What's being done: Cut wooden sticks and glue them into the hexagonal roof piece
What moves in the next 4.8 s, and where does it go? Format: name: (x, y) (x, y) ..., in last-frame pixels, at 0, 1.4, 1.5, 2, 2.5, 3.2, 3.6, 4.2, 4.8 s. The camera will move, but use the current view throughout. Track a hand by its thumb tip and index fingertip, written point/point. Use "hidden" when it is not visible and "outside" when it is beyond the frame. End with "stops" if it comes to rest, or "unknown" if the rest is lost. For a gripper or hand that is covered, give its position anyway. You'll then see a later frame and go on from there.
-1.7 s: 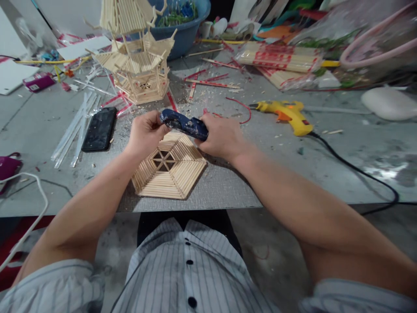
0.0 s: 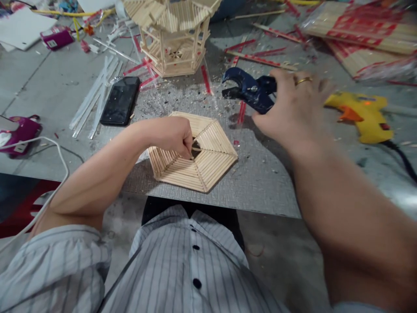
blue cutting pliers: (255, 92) (226, 111) (225, 111) (222, 113) (220, 113) (218, 113) (219, 111) (226, 107) (222, 110)
left hand: (186, 158)/(186, 158) (208, 110)/(195, 122) (208, 109)/(193, 122) (207, 110)/(195, 123) (205, 111)/(195, 122) (208, 111)/(195, 122) (207, 112)/(197, 119) (208, 109)/(194, 109) (202, 108)/(195, 113)
right hand: (249, 114)/(270, 77) (231, 125)/(226, 98) (230, 126)/(224, 100) (228, 128)/(222, 105) (228, 127)/(223, 111) (228, 127)/(229, 115) (228, 124)/(232, 116) (230, 123)/(231, 99) (229, 125)/(230, 103)

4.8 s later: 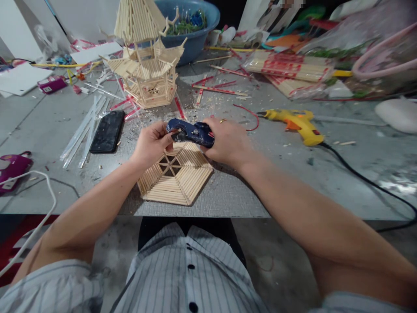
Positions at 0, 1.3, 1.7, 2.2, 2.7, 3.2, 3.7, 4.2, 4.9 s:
blue cutting pliers: (195, 133) (193, 133) (198, 130) (195, 133) (194, 133) (194, 134) (194, 133) (199, 125) (196, 133)

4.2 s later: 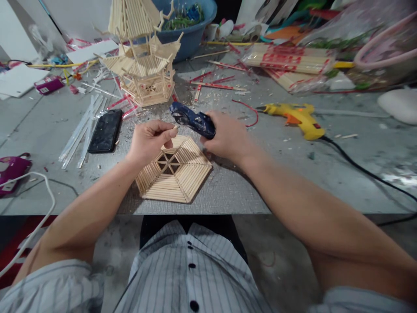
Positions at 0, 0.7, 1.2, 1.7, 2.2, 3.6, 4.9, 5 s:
blue cutting pliers: (197, 122) (194, 130) (193, 131) (191, 131) (210, 109) (210, 124) stops
left hand: (177, 132)/(172, 136) (172, 134)/(168, 138) (168, 136)/(169, 139) (175, 135)/(169, 140) (174, 131)/(173, 135) (170, 175)/(170, 176) (170, 174)/(166, 176) (170, 174)/(166, 176)
right hand: (203, 138)/(200, 123) (202, 142)/(196, 124) (202, 143)/(198, 129) (202, 144)/(200, 131) (211, 126)/(213, 105) (209, 134)/(216, 118) stops

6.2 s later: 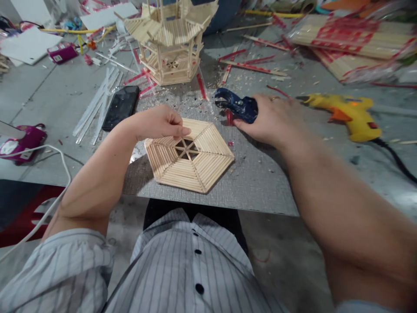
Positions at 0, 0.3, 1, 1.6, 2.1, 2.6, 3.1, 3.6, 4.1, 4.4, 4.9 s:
blue cutting pliers: (241, 108) (241, 107) (252, 103) (294, 79) (257, 90) stops
yellow hot glue gun: (349, 113) (349, 113) (349, 113) (349, 113) (343, 104) (372, 67) (309, 78) (244, 129) (240, 136) stops
short wooden stick piece: (188, 131) (185, 146) (194, 143) (204, 140) (197, 109) (187, 99) (183, 95) (185, 99) (188, 99) stops
left hand: (184, 135)/(173, 141) (181, 150)/(177, 149) (188, 156)/(185, 159) (203, 141)/(195, 143) (199, 114)/(193, 116) (189, 102)/(180, 108) (185, 99)/(177, 108) (188, 101)/(176, 111) (189, 103)/(180, 111) stops
right hand: (230, 122)/(243, 108) (231, 123)/(242, 108) (229, 119)/(247, 102) (264, 79)/(271, 72) (339, 117)/(361, 105) (372, 86)/(358, 93) (269, 104)/(275, 100) (227, 138)/(232, 132) (228, 138)/(231, 134) stops

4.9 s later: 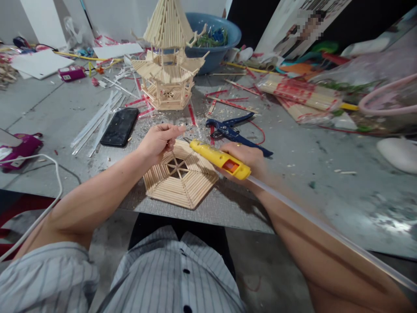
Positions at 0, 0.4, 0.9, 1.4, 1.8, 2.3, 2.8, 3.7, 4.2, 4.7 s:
yellow hot glue gun: (222, 160) (223, 160) (225, 158) (244, 138) (243, 139) (242, 139) (243, 139) (340, 110) hidden hidden
short wooden stick piece: (182, 127) (183, 127) (183, 127) (191, 136) (191, 137) (191, 138) (191, 138) (190, 140) (186, 159) (185, 161)
left hand: (184, 129)/(175, 135) (185, 129)/(175, 135) (184, 129)/(175, 135) (191, 139)/(184, 142) (191, 141)/(186, 145) (191, 142)/(186, 145) (191, 141)/(186, 145) (189, 143)/(185, 145) (184, 160)/(180, 162) (182, 165)/(179, 165)
right hand: (215, 162)/(216, 159) (214, 163)/(216, 159) (216, 162)/(218, 159) (221, 150)/(225, 155) (223, 151)/(231, 160) (221, 152)/(232, 158) (220, 151)/(233, 158) (316, 104)/(315, 115) unknown

